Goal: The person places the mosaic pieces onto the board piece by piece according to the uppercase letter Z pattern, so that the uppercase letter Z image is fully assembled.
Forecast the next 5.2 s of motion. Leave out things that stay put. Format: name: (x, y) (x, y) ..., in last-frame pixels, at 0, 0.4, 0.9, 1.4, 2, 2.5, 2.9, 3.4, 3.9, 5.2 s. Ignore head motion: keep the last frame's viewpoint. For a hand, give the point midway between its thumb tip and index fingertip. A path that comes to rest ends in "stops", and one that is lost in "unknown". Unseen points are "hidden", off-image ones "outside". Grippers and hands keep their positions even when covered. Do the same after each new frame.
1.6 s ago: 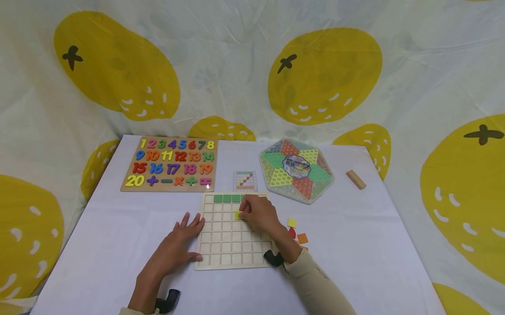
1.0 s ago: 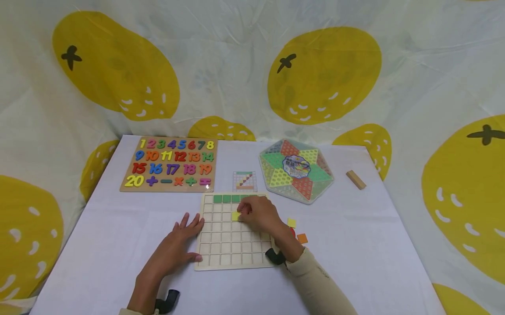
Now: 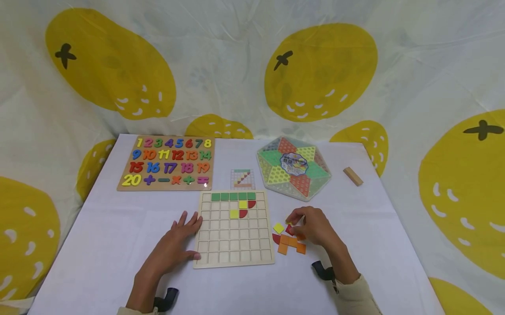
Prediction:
red quarter-circle tile: (290, 229) (288, 230) (289, 230) (261, 223) (236, 223) stops
yellow square tile: (289, 220) (289, 220) (289, 220) (289, 220) (289, 220) (289, 220) (289, 220) (289, 219) (289, 218) (234, 221)
right hand: (294, 227) (293, 232) (295, 230) (268, 225) (241, 222) (236, 223) (242, 220) (277, 215) (293, 222) (240, 221)

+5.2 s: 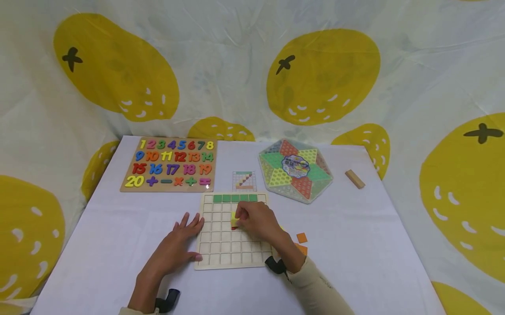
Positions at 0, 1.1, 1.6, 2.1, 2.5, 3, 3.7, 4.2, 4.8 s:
red quarter-circle tile: (277, 240) (277, 240) (277, 240) (277, 239) (278, 241) (277, 239) (242, 233) (226, 236) (226, 236)
right hand: (241, 223) (234, 224) (264, 219) (283, 242) (284, 247) (283, 243) (246, 234) (228, 235) (231, 237)

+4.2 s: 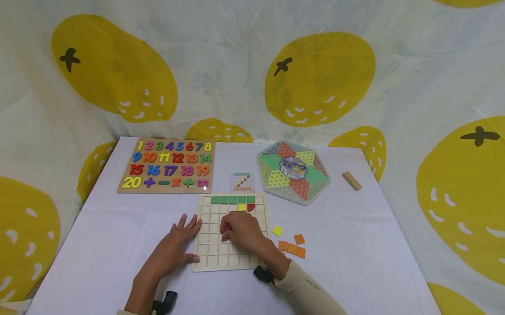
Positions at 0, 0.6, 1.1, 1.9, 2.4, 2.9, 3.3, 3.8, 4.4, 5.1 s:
yellow square tile: (278, 231) (278, 231) (278, 231) (275, 229) (264, 228) (229, 235) (217, 237) stops
right hand: (226, 236) (228, 238) (266, 231) (280, 232) (270, 227) (236, 234) (223, 236) (218, 237) (248, 239) (284, 259)

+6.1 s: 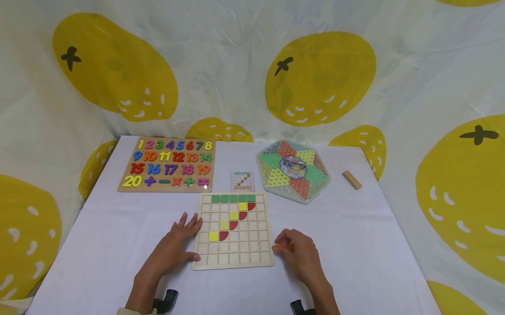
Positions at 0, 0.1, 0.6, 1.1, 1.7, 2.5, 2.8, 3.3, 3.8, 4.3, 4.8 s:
orange square tile: (277, 248) (271, 247) (236, 249) (217, 248) stops
orange square tile: (284, 243) (284, 243) (284, 243) (284, 243) (284, 243) (284, 243) (284, 243) (284, 241) (272, 241) (260, 241) (234, 245)
right hand: (280, 249) (276, 249) (242, 249) (223, 248) (217, 247) (267, 236) (283, 242) (284, 245) (285, 245) (265, 240) (239, 244)

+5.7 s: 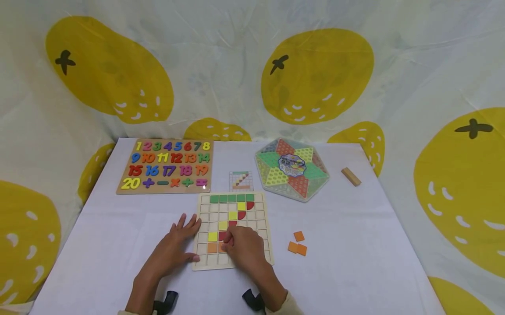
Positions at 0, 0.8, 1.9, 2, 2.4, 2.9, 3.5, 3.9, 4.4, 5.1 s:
orange square tile: (293, 247) hidden (273, 245) (268, 245) (244, 246) (234, 247) stops
orange square tile: (299, 235) (299, 235) (299, 235) (299, 235) (299, 235) (299, 235) (299, 235) (298, 236) (297, 236) (278, 234)
right hand: (227, 247) (281, 244) (279, 246) (274, 245) (249, 245) (240, 245) (243, 243) (286, 232) (302, 236) (283, 234)

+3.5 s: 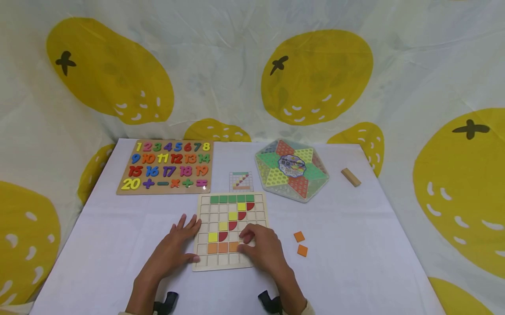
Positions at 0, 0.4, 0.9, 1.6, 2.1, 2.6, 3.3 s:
orange square tile: (299, 236) (298, 236) (298, 236) (278, 234) (249, 245) (244, 246) (244, 246)
right hand: (244, 244) (286, 232) (302, 236) (283, 234) (254, 244) (248, 246) (296, 245)

